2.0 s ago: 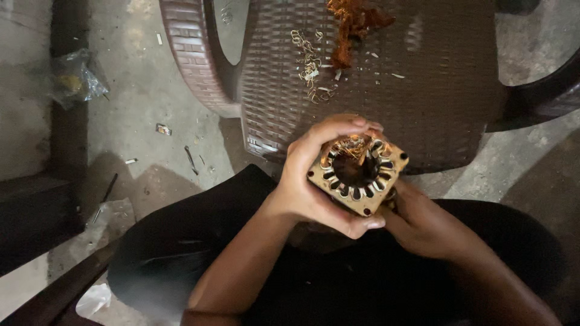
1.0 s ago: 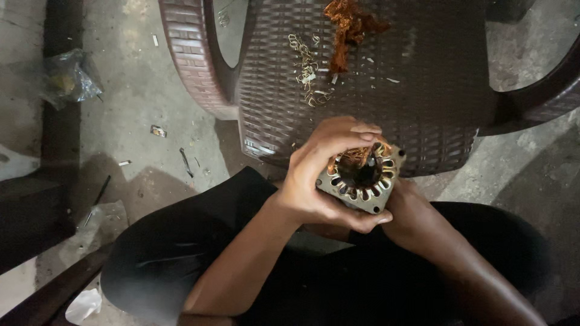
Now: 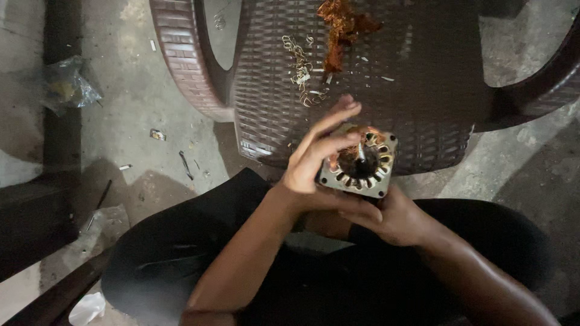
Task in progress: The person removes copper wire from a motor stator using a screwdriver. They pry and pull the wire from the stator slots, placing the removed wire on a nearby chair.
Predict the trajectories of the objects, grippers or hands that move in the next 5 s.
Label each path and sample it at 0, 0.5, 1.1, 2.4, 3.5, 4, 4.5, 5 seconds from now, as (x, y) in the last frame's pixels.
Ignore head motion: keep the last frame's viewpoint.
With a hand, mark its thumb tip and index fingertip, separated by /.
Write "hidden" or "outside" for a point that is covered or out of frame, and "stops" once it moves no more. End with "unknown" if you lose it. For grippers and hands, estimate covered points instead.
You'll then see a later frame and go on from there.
square metal motor stator with copper windings: (359, 163) (349, 176) (345, 193) (357, 171) (359, 166) (356, 155) (356, 155) (356, 164)
left hand: (371, 212)/(355, 139) (365, 242)/(296, 131) (370, 241)/(299, 156) (379, 234)/(337, 138) (376, 209)/(361, 120) (383, 197)/(351, 111) (383, 196)/(349, 106) (380, 207)/(360, 112)
right hand: (346, 217)/(345, 188) (337, 226)/(338, 181) (347, 200)/(336, 152) (348, 187)/(349, 158) (369, 192)/(363, 158) (372, 184)/(371, 147) (367, 190)/(363, 155) (370, 197)/(359, 177)

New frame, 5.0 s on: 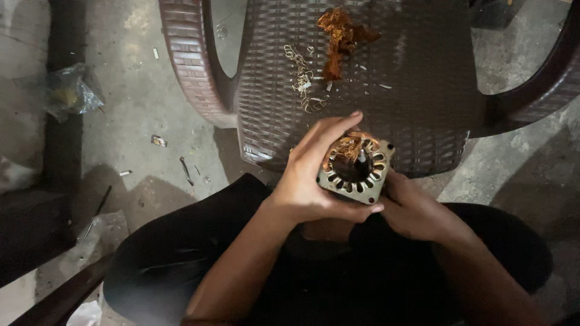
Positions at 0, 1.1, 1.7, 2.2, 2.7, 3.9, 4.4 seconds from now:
square metal motor stator with copper windings: (355, 168) (356, 190) (348, 181) (347, 166) (355, 156) (361, 190) (351, 202)
left hand: (379, 210)/(359, 118) (371, 241)/(368, 144) (366, 231)/(356, 141) (358, 231)/(318, 100) (381, 211)/(330, 100) (366, 256)/(367, 132) (363, 257)/(367, 160)
right hand: (370, 201)/(359, 182) (347, 192)/(348, 175) (351, 178)/(347, 158) (351, 163)/(363, 145) (350, 175)/(352, 141) (341, 208)/(337, 195) (347, 200)/(343, 184)

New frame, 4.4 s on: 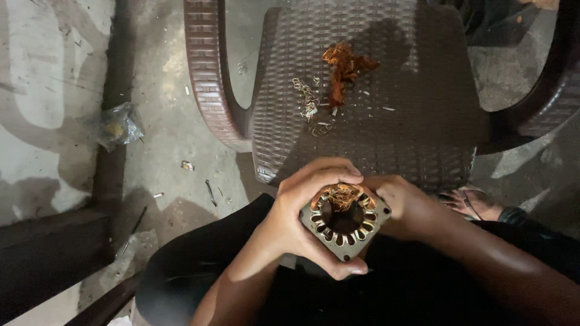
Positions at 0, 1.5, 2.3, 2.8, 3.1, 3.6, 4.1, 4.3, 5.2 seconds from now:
square metal motor stator with copper windings: (344, 216) (335, 199) (350, 205) (347, 196) (342, 193) (344, 204) (347, 203) (346, 204) (343, 198)
screwdriver with black and yellow handle: hidden (377, 193) (363, 199) (351, 192) (345, 189) (355, 192) hidden hidden hidden
left hand: (359, 269)/(354, 179) (363, 239)/(333, 159) (381, 247)/(346, 170) (386, 230)/(340, 165) (375, 229)/(334, 164) (375, 249)/(344, 160) (373, 248)/(348, 159) (368, 249)/(351, 166) (361, 245)/(353, 171)
right hand: (354, 218)/(351, 203) (363, 206)/(350, 180) (369, 240)/(354, 227) (369, 235)/(347, 217) (366, 233)/(345, 206) (351, 248)/(335, 212) (348, 212)/(344, 195) (353, 207)/(349, 187) (361, 194)/(362, 175)

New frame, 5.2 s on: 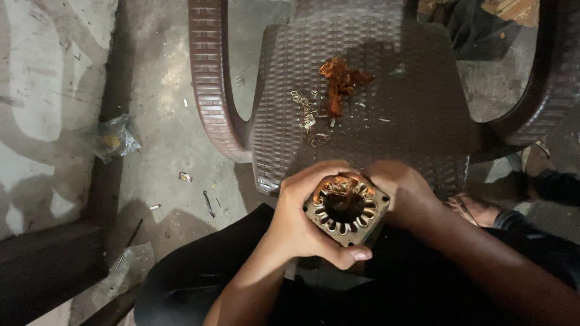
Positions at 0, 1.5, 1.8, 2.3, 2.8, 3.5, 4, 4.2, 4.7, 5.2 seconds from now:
square metal motor stator with copper windings: (345, 207) (348, 201) (351, 201) (347, 194) (348, 198) (349, 212) (344, 199) (344, 196) (341, 172) (334, 173)
screwdriver with black and yellow handle: hidden hidden hidden (352, 190) (347, 190) hidden hidden hidden hidden (372, 163)
left hand: (364, 253)/(354, 181) (374, 245)/(343, 166) (382, 240)/(343, 164) (384, 230)/(334, 164) (383, 236)/(338, 163) (370, 262)/(353, 174) (363, 242)/(348, 168) (360, 236)/(346, 169) (353, 202)/(350, 148) (325, 179)/(343, 155)
right hand: (360, 203)/(361, 184) (363, 231)/(345, 207) (364, 234)/(344, 213) (357, 233)/(340, 203) (350, 239)/(335, 216) (351, 212)/(348, 196) (352, 202)/(351, 183) (354, 194)/(354, 179) (358, 170)/(359, 163) (368, 169)/(364, 162)

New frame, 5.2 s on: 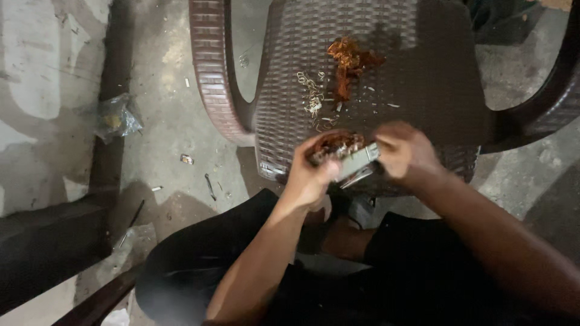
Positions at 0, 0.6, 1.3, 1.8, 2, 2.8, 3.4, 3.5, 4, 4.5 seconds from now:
square metal motor stator with copper windings: (343, 156) (340, 134) (357, 138) (393, 173) (394, 177) (384, 167) (384, 177) (385, 177) (379, 175) (370, 167)
screwdriver with black and yellow handle: (381, 148) (379, 150) (396, 154) (412, 202) (400, 172) (381, 174) hidden hidden hidden hidden
left hand: (333, 162)/(352, 137) (352, 157)/(339, 105) (385, 176)/(350, 100) (419, 218)/(392, 131) (423, 225)/(394, 133) (410, 207)/(381, 125) (404, 228)/(386, 136) (403, 227)/(387, 138) (397, 225)/(387, 139) (401, 212)/(370, 125)
right hand: (376, 153)/(372, 146) (374, 161)/(377, 135) (394, 174)/(384, 158) (398, 225)/(376, 196) (392, 222)/(374, 182) (375, 221)/(359, 194) (366, 185)/(365, 168) (369, 181)/(369, 164) (382, 164)/(389, 159) (372, 204)/(358, 180)

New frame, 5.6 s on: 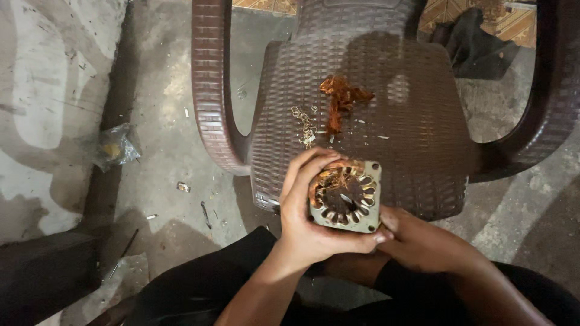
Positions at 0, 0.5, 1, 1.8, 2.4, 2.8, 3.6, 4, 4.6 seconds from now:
square metal motor stator with copper windings: (345, 195) (350, 194) (354, 191) (363, 209) (360, 214) (352, 205) (353, 199) (355, 205) (357, 207)
screwdriver with black and yellow handle: (349, 201) (351, 200) (353, 196) (365, 200) (364, 214) (362, 204) (393, 219) (390, 222) (365, 204)
left hand: (381, 235)/(334, 161) (384, 228)/(336, 161) (388, 224)/(339, 157) (392, 260)/(355, 172) (393, 263)/(354, 176) (384, 248)/(341, 170) (391, 237)/(344, 164) (389, 244)/(349, 169) (391, 247)/(353, 170)
right hand: (370, 238)/(351, 216) (366, 241)/(350, 217) (359, 237)/(344, 217) (349, 226)/(338, 199) (355, 230)/(340, 200) (377, 244)/(361, 226) (385, 231)/(371, 197) (383, 238)/(372, 216) (370, 249)/(354, 218)

